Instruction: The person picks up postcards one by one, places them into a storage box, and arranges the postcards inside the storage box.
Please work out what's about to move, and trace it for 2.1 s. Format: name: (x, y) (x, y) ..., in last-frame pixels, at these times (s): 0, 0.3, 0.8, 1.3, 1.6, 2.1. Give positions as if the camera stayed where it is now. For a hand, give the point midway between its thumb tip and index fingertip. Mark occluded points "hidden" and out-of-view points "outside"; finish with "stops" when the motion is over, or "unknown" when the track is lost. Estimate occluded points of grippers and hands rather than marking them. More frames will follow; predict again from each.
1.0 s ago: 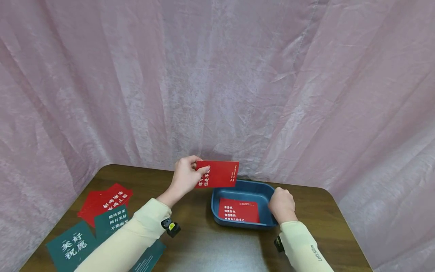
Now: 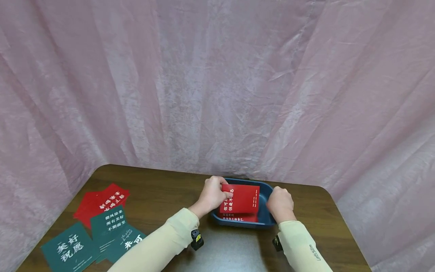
red postcard with white text: (240, 199) (240, 203) (240, 207) (238, 209) (238, 210) hidden
left hand: (229, 190) (230, 195) (229, 198) (227, 202) (228, 203) unknown

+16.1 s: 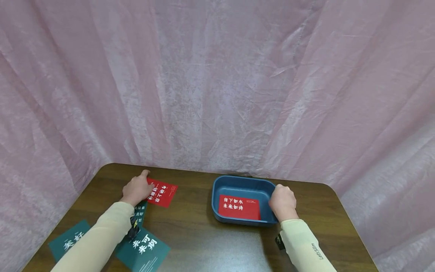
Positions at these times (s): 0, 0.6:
left hand: (150, 179) (164, 183)

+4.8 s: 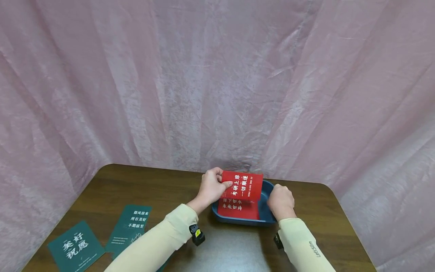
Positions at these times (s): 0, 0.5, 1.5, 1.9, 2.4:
red postcard reading 考研上岸 一切顺遂: hidden (243, 198) (240, 205) stops

